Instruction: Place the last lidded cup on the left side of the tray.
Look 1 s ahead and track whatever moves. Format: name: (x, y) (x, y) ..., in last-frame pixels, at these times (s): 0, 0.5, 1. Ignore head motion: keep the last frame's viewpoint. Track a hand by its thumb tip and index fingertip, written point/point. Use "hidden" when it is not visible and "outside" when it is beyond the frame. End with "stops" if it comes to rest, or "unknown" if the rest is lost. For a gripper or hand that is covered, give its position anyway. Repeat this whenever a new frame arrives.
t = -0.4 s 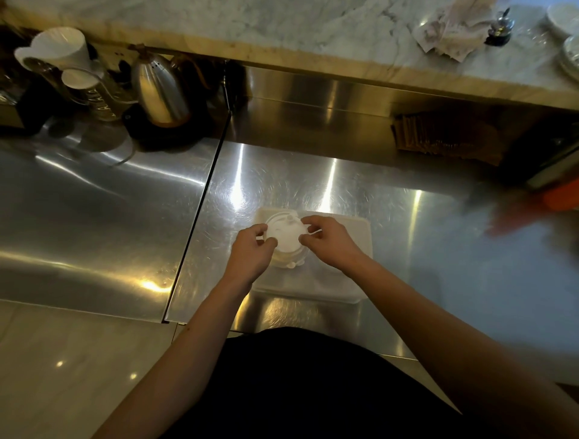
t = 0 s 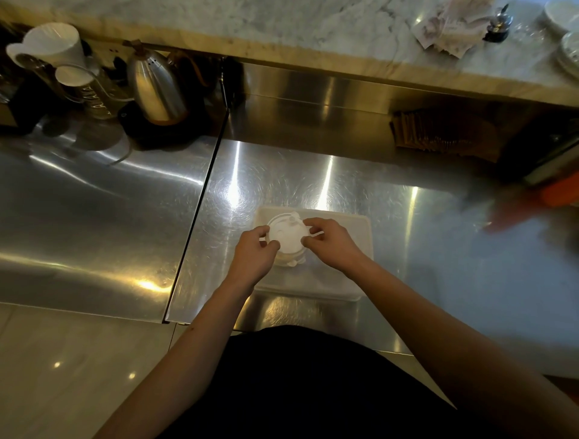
left hand: (277, 242)/(275, 228) (278, 245)/(274, 227) (276, 233)/(267, 217)

